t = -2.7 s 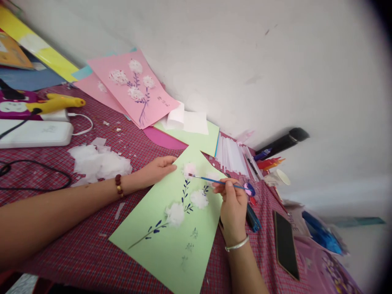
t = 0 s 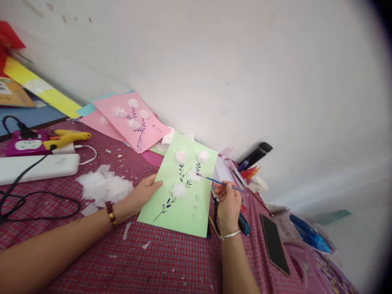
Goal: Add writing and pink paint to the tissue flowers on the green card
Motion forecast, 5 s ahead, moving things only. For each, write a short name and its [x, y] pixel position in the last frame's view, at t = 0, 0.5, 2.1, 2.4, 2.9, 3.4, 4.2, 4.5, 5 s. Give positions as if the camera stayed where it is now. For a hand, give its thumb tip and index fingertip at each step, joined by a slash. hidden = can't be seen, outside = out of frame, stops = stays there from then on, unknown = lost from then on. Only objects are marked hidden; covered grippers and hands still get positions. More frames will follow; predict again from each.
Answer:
green card with tissue flowers: [183, 185] [183, 184] [181, 185] [187, 187] [189, 189] [188, 190] [188, 195] stops
thin blue paintbrush: [219, 182] [220, 184] [252, 195] [228, 187] [229, 187] [222, 189] [226, 191] stops
left hand: [167, 184]/[169, 178] [167, 184]/[168, 180] [167, 184]/[167, 179] [170, 189]/[170, 183] [171, 191]/[171, 189] [171, 191]/[171, 188] [170, 190]/[170, 184] stops
right hand: [226, 182]/[222, 184] [227, 184]/[225, 185] [263, 197]/[262, 200] [238, 188]/[234, 189] [236, 188]/[231, 188] [231, 188]/[226, 190] [235, 192]/[231, 192] [236, 190]/[233, 191] [232, 192]/[230, 191]

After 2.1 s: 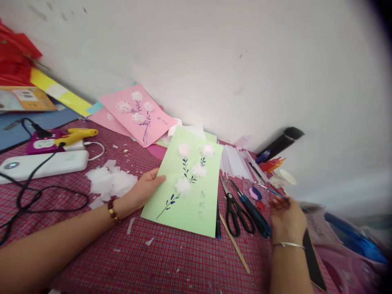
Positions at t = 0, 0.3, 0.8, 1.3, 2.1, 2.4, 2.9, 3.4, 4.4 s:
green card with tissue flowers: [187, 180] [192, 183] [195, 185] [194, 186] [194, 191] [193, 191] [193, 190] [193, 193] [187, 191]
thin blue paintbrush: [274, 193] [242, 183] [242, 184] [234, 185] [239, 188] [243, 185] [239, 186] [236, 189] [283, 203]
left hand: [170, 179]/[172, 174] [173, 184]/[175, 178] [174, 188]/[176, 184] [173, 187]/[176, 183] [173, 186]/[175, 179] [173, 186]/[175, 179] [173, 186]/[173, 181] [173, 187]/[175, 180] [172, 189]/[173, 179]
right hand: [290, 195]/[289, 199] [255, 185]/[250, 186] [252, 185]/[245, 185] [245, 185]/[239, 186] [250, 189]/[245, 189] [253, 188]/[249, 188] [247, 189]/[245, 188] [244, 190]/[240, 190] [292, 202]/[287, 202]

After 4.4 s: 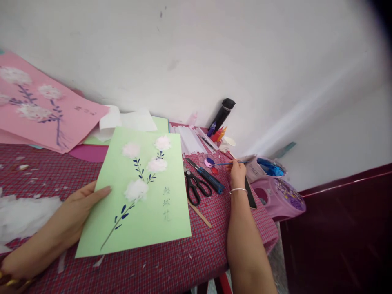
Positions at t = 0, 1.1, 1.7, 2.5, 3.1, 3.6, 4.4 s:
thin blue paintbrush: [227, 163] [188, 163] [191, 163] [190, 164] [182, 171] [185, 168] [228, 161]
right hand: [232, 160]/[230, 162] [196, 160]/[192, 163] [201, 160]/[197, 162] [199, 163]/[196, 162] [188, 170]/[182, 172] [195, 165]/[190, 167] [239, 157]/[234, 160]

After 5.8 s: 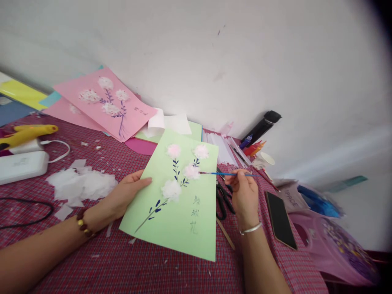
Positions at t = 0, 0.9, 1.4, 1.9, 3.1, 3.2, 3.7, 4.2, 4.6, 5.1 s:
green card with tissue flowers: [177, 189] [178, 191] [174, 186] [175, 187] [172, 183] [170, 182] [176, 192] [176, 191] [172, 183] [167, 182]
thin blue paintbrush: [226, 174] [221, 176] [218, 179] [214, 178] [262, 180] [259, 178] [226, 174] [221, 176] [230, 173] [264, 181]
right hand: [241, 171]/[235, 174] [232, 175]/[227, 176] [229, 178]/[221, 178] [222, 180]/[214, 179] [275, 180]/[269, 181] [275, 178]/[269, 180] [237, 173]/[230, 175] [232, 175]/[226, 176] [242, 173]/[235, 173] [275, 178]/[270, 180]

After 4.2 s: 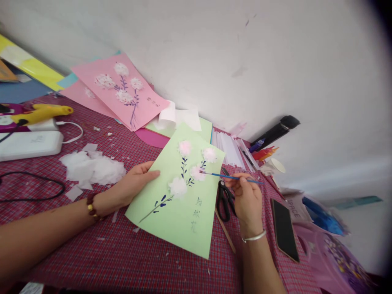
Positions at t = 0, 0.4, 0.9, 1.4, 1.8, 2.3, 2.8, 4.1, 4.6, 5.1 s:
green card with tissue flowers: [183, 186] [179, 178] [174, 176] [176, 171] [180, 161] [183, 175] [182, 172] hidden hidden [171, 166]
thin blue paintbrush: [230, 177] [240, 176] [273, 188] [267, 188] [264, 183] [221, 180] [213, 179] [276, 187] [271, 189] [265, 186]
right hand: [242, 178]/[236, 178] [253, 178]/[246, 177] [286, 187]/[280, 188] [275, 187]/[272, 187] [279, 187]/[277, 188] [230, 183]/[225, 181] [223, 184]/[218, 182] [291, 187]/[281, 188] [283, 187]/[276, 188] [282, 188]/[278, 189]

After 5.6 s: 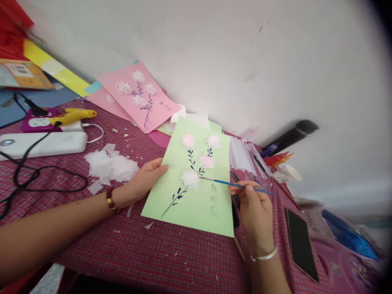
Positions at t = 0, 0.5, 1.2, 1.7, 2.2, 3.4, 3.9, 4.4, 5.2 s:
green card with tissue flowers: [194, 175] [192, 169] [191, 170] [185, 170] [180, 171] [191, 174] [190, 174] [192, 177] [190, 172]
thin blue paintbrush: [235, 185] [230, 186] [221, 189] [287, 194] [281, 193] [226, 187] hidden hidden [265, 187]
left hand: [171, 168]/[174, 166] [171, 167]/[173, 165] [170, 168]/[174, 166] [169, 169]/[170, 162] [164, 170]/[163, 161] [172, 169]/[175, 167] [172, 169]/[175, 168] [172, 169]/[175, 167] [173, 169]/[173, 165]
right hand: [246, 185]/[238, 187] [243, 187]/[234, 187] [231, 190]/[224, 190] [305, 194]/[293, 195] [296, 193]/[286, 195] [238, 185]/[231, 188] unknown

